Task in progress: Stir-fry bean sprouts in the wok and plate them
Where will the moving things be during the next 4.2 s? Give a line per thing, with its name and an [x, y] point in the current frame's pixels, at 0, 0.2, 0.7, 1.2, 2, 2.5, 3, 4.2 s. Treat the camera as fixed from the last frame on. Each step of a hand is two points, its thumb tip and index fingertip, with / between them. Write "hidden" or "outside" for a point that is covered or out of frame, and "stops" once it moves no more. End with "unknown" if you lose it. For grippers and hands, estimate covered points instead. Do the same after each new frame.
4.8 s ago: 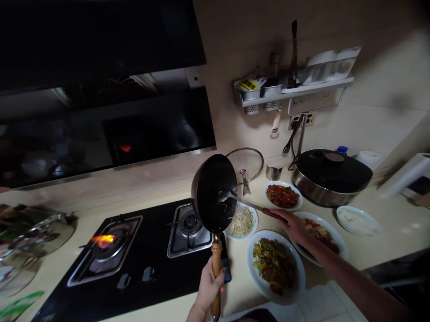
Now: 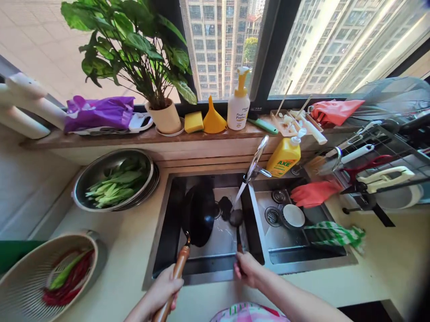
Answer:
black wok with wooden handle: [200, 214] [207, 210] [219, 210] [216, 213] [221, 215] [218, 210] [219, 209] [221, 207]
metal spatula with wooden handle: [238, 234] [234, 216] [251, 217] [246, 209] [248, 220] [243, 230] [235, 228] [249, 188]
left hand: [186, 279]/[181, 277] [193, 272]/[187, 269] [206, 259]/[200, 266] [203, 262]/[195, 269] [212, 267]/[206, 273] [210, 264]/[202, 268] [209, 263]/[203, 264] [211, 247]/[209, 257]
right hand: [236, 251]/[236, 255] [237, 235]/[237, 237] [262, 245]/[264, 243] [253, 225]/[249, 215] [259, 230]/[254, 225] [267, 243]/[263, 241] [256, 240]/[254, 240] [269, 192]/[269, 188]

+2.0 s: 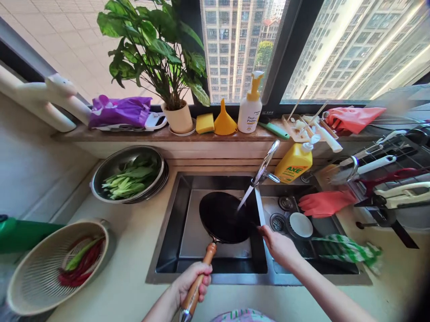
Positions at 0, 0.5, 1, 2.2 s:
metal spatula with wooden handle: [253, 224] [247, 234] [240, 231] [256, 192]
left hand: [213, 269]/[207, 274] [212, 266]/[204, 269] [211, 264]/[205, 265] [214, 248]/[212, 258]
right hand: [264, 236]/[259, 230] [272, 251]/[268, 248] [260, 246]/[258, 246] [276, 197]/[276, 193]

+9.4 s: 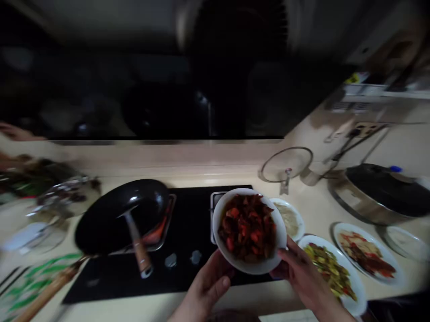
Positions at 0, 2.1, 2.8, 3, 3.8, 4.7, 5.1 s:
metal spatula with wooden handle: [136, 241] [131, 213] [135, 213] [138, 220] [116, 231] [130, 234] [122, 244]
white shallow bowl for the red pepper dish: [249, 230] [90, 208] [92, 202] [91, 202] [87, 199] [79, 202] [78, 204]
red pepper stir-fry: [247, 228] [133, 219] [137, 219] stops
left hand: [225, 280]/[228, 248] [80, 193]/[85, 192] [80, 184]/[91, 185] unknown
right hand: [276, 249]/[273, 239] [152, 247]/[152, 232] [155, 249]/[155, 233] [155, 254]/[155, 238] [141, 268]/[140, 253] [150, 268]/[149, 250] [140, 281]/[142, 260]

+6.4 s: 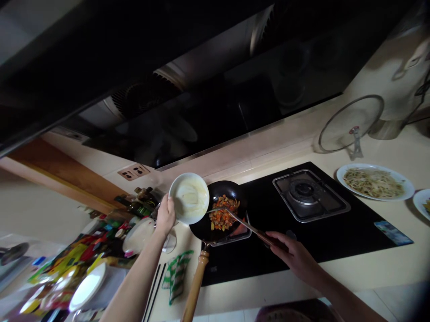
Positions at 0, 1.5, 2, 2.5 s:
metal spatula with wooden handle: [242, 223] [241, 213] [248, 212] [246, 215]
white shallow bowl for the red pepper dish: [189, 199] [176, 196] [175, 206] [127, 315]
left hand: [172, 196]/[176, 193] [157, 193]/[161, 192] [161, 223]/[165, 212] outside
right hand: [271, 244]/[265, 234] [268, 231]/[263, 238] [268, 234]/[262, 224] [272, 232]/[271, 226]

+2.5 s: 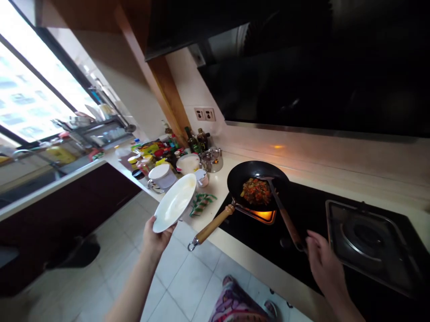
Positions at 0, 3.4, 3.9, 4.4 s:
white shallow bowl for the red pepper dish: [175, 203] [212, 202] [210, 202] [208, 202]
left hand: [159, 216]/[164, 205] [198, 202]/[200, 200] unknown
right hand: [306, 241]/[304, 236] [222, 265]/[222, 264] [220, 269]/[223, 271] [219, 269]/[222, 271]

